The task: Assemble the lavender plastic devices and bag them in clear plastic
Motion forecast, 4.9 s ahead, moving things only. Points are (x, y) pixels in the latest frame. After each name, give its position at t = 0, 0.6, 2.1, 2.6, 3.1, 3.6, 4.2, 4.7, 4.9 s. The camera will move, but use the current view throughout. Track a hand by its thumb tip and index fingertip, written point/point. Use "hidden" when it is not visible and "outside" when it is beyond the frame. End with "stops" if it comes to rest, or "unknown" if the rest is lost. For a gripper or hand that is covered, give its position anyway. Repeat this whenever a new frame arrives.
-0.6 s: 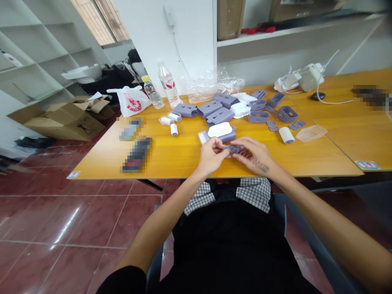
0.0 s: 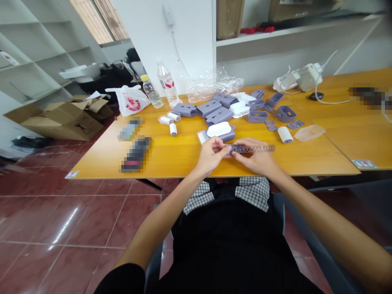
metal coil spring: (254, 149) (258, 146) (254, 154) (255, 153) (251, 155) (253, 152) (254, 155) (252, 161) (251, 162)

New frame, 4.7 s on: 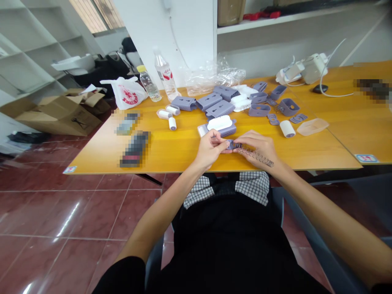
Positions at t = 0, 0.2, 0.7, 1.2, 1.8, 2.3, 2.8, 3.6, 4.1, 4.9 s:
metal coil spring: (254, 155) (253, 156) (250, 158) (236, 162) (236, 167) (235, 165) (225, 164) (222, 167) (220, 173) (241, 151)
left hand: (235, 141)/(219, 141) (235, 141)/(223, 139) (234, 146)/(224, 140) (234, 146)/(223, 140) (237, 147)/(223, 142) (234, 146)/(223, 143) (238, 145)/(234, 142) (237, 145)/(234, 144) (235, 146)/(235, 145) (234, 145)/(237, 143)

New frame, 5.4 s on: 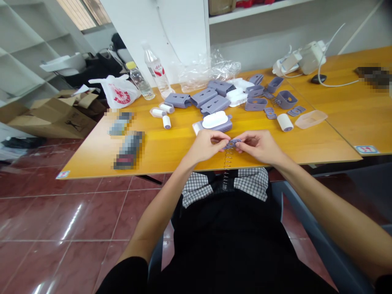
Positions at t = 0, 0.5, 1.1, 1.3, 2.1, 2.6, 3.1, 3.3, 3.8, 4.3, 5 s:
small lavender plastic plate: (232, 144) (231, 145) (232, 145) (228, 148) (230, 149) stops
metal coil spring: (227, 168) (225, 168) (235, 160) (230, 157) (231, 146) (235, 146) (229, 139) (237, 136) (242, 135) (236, 136) (236, 135)
left hand: (228, 141)/(232, 142) (229, 144)/(232, 145) (229, 143)/(230, 145) (227, 146)/(226, 146) (225, 146)/(229, 142) (230, 155)/(232, 149) (230, 155)/(232, 150) (228, 156)/(231, 149) (226, 155)/(230, 151) stops
right hand: (234, 145)/(232, 144) (233, 147)/(231, 146) (234, 142)/(232, 141) (231, 153)/(224, 141) (229, 147)/(231, 151) (233, 155)/(228, 153) (229, 157)/(225, 144) (232, 155)/(230, 149) (233, 157)/(230, 151) stops

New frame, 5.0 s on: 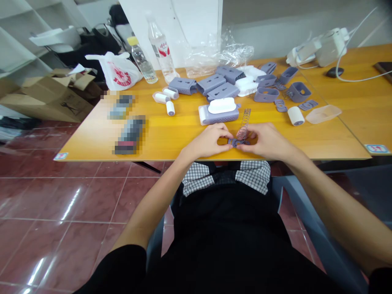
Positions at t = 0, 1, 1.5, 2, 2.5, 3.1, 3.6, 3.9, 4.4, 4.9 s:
metal coil spring: (244, 126) (254, 130) (253, 130) (262, 134) (263, 133) (264, 132) (262, 134) (263, 129) (268, 127) (274, 128)
left hand: (231, 145)/(234, 143) (232, 145)/(236, 142) (232, 145)/(236, 143) (232, 145)/(236, 142) (233, 145)/(236, 142) (233, 145)/(236, 142) (232, 145)/(236, 142) (234, 146)/(236, 143) (234, 138)/(236, 143) (233, 137)/(232, 143)
right hand: (236, 146)/(237, 142) (238, 146)/(237, 141) (238, 146)/(239, 142) (241, 149)/(242, 141) (241, 148)/(243, 141) (241, 147)/(244, 142) (238, 146)/(241, 140) (238, 146)/(243, 140) (237, 144)/(247, 137) (237, 143)/(252, 135)

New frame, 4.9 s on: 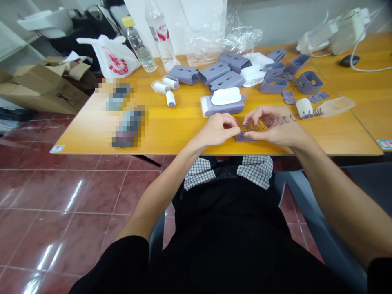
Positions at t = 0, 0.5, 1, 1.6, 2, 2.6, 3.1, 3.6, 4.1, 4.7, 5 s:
small lavender plastic plate: (244, 137) (244, 137) (245, 137) (246, 137) (245, 137) (245, 137) (244, 137) (246, 138) (251, 138) stops
metal coil spring: (284, 120) (282, 126) (281, 125) (277, 122) (264, 119) (274, 119) (283, 134) (284, 131) (286, 130) (277, 117) (272, 112)
left hand: (237, 131)/(236, 136) (237, 132)/(237, 137) (238, 133)/(241, 133) (246, 143)/(246, 136) (246, 143)/(246, 137) (246, 143)/(246, 137) (246, 142)/(246, 137) (245, 143)/(247, 141) (247, 143)/(250, 144) (247, 142)/(247, 145) (246, 141)/(244, 144)
right hand: (242, 137)/(258, 128) (243, 140)/(260, 132) (246, 140)/(261, 132) (254, 141)/(259, 134) (253, 141)/(256, 135) (250, 142)/(255, 134) (248, 143)/(265, 136) stops

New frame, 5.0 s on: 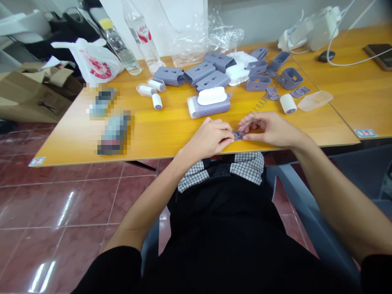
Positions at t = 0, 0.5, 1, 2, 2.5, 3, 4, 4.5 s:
small lavender plastic plate: (238, 136) (237, 136) (228, 137) (228, 137) (228, 138) (228, 138) (230, 136) (230, 135)
metal coil spring: (256, 109) (247, 109) (242, 114) (241, 110) (243, 109) (244, 111) (244, 113) (241, 118)
left hand: (234, 140)/(233, 143) (233, 140)/(231, 142) (226, 146)/(229, 146) (224, 138)/(226, 141) (224, 137)/(227, 142) (224, 137)/(228, 142) (226, 140)/(227, 144) (225, 139)/(225, 140)
right hand: (241, 141)/(240, 131) (238, 143)/(241, 127) (236, 134)/(234, 129) (233, 141)/(225, 119) (235, 140)/(227, 119) (234, 140)/(226, 124) (234, 139)/(229, 127) (234, 139)/(233, 130)

